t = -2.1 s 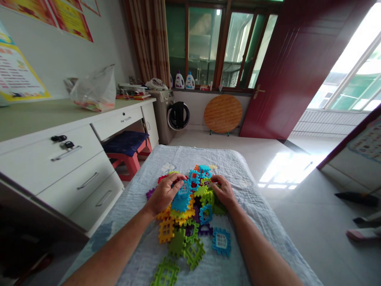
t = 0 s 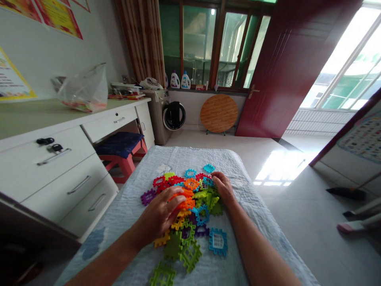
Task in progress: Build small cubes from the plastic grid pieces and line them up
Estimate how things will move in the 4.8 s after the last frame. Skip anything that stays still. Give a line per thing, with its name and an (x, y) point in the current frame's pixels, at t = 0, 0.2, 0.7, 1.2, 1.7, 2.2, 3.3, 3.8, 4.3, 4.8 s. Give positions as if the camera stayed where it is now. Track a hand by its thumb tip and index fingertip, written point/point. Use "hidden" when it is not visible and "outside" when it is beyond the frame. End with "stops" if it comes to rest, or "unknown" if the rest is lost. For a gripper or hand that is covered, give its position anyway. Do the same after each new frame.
pile of colorful plastic grid pieces: (188, 211) (186, 210) (181, 210) (180, 211) (184, 211) (183, 210) (179, 216) (186, 214) (186, 218) (185, 219)
left hand: (178, 206)/(187, 200) (170, 197)/(171, 187) (162, 193)/(162, 181) (170, 199)/(166, 184) (168, 198)/(164, 183) (171, 207)/(168, 187) (173, 207)/(173, 190) (191, 177)/(192, 171) (193, 188)/(197, 177) (176, 214)/(183, 213)
right hand: (214, 177)/(211, 176) (212, 179)/(208, 178) (197, 188)/(194, 180) (197, 197)/(191, 198) (207, 178)/(205, 174) (212, 180)/(209, 178) (188, 207)/(180, 197) (213, 178)/(212, 176) (206, 184)/(201, 180) (203, 185)/(202, 179)

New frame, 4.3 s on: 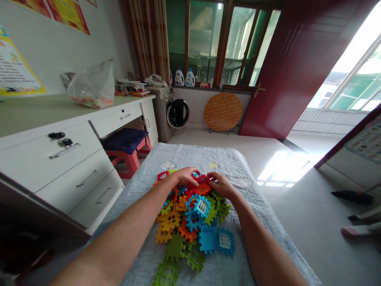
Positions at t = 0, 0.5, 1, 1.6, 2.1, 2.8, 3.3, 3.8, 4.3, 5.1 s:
left hand: (198, 186)/(201, 176) (182, 211)/(188, 210) (165, 191)/(162, 180) (179, 190)/(181, 180) outside/(183, 230) (157, 240)/(180, 216) (195, 182)/(194, 175) (186, 192)/(191, 184) (159, 190)/(162, 186) (155, 190)/(161, 186)
right hand: (211, 183)/(206, 178) (208, 183)/(206, 177) (205, 182)/(202, 178) (201, 185)/(197, 184) (202, 182)/(200, 179) (213, 176)/(211, 174) (228, 259)/(221, 205) (229, 225)/(215, 203) (216, 177)/(213, 177) (207, 185)/(203, 186)

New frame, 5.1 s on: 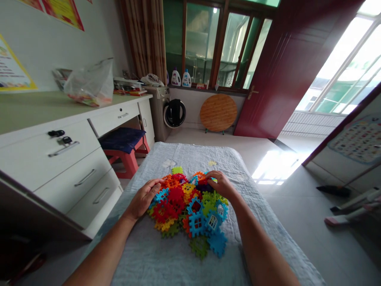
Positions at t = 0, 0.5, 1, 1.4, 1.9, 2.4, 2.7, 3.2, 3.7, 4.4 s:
green grid piece with window: hidden hidden hidden hidden hidden (215, 183) (226, 175) (227, 182) (230, 180) (230, 180)
red grid piece: (204, 180) (228, 177) (224, 180) (225, 178) (220, 174) (200, 185) stops
right hand: (208, 180)/(204, 181) (231, 174)/(229, 173) (219, 183)/(217, 177) (219, 182)/(217, 176) (217, 178)/(217, 170) (213, 182)/(211, 181) (227, 172)/(226, 169) (226, 178)/(226, 175) (212, 201)/(207, 196) (215, 184)/(215, 183)

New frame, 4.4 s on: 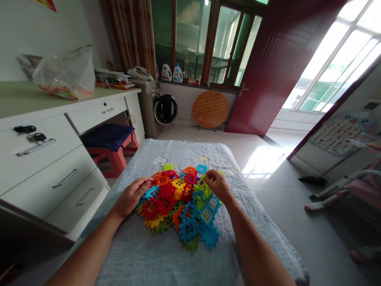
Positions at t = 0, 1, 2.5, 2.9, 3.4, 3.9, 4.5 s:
green grid piece with window: (221, 173) (219, 176) (222, 161) stops
right hand: (206, 179)/(206, 178) (217, 186)/(219, 179) (225, 166)/(223, 155) stops

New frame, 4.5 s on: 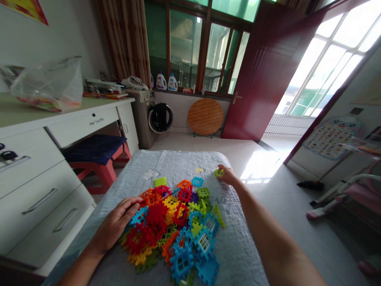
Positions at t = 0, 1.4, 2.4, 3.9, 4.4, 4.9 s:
right hand: (219, 178)/(217, 167) (222, 181)/(224, 169) (201, 187)/(197, 182) (197, 203)/(194, 194) (200, 194)/(198, 187) (206, 192)/(204, 190)

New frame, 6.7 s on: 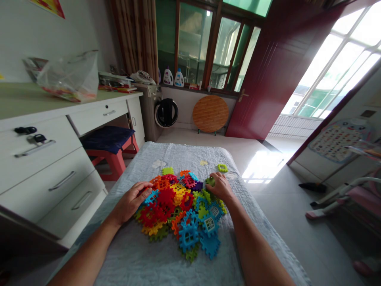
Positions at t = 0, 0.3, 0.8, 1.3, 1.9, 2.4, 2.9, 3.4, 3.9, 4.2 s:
green grid piece: (210, 182) (211, 182) (214, 177) (215, 179) (213, 164) (213, 168) stops
right hand: (208, 186)/(209, 177) (209, 185)/(210, 178) (211, 182)/(214, 173) (218, 185)/(213, 173) (215, 170)/(211, 160) (218, 159)/(215, 152) (214, 174)/(209, 166) (213, 175)/(208, 166) (211, 173)/(207, 165) (217, 167)/(214, 157)

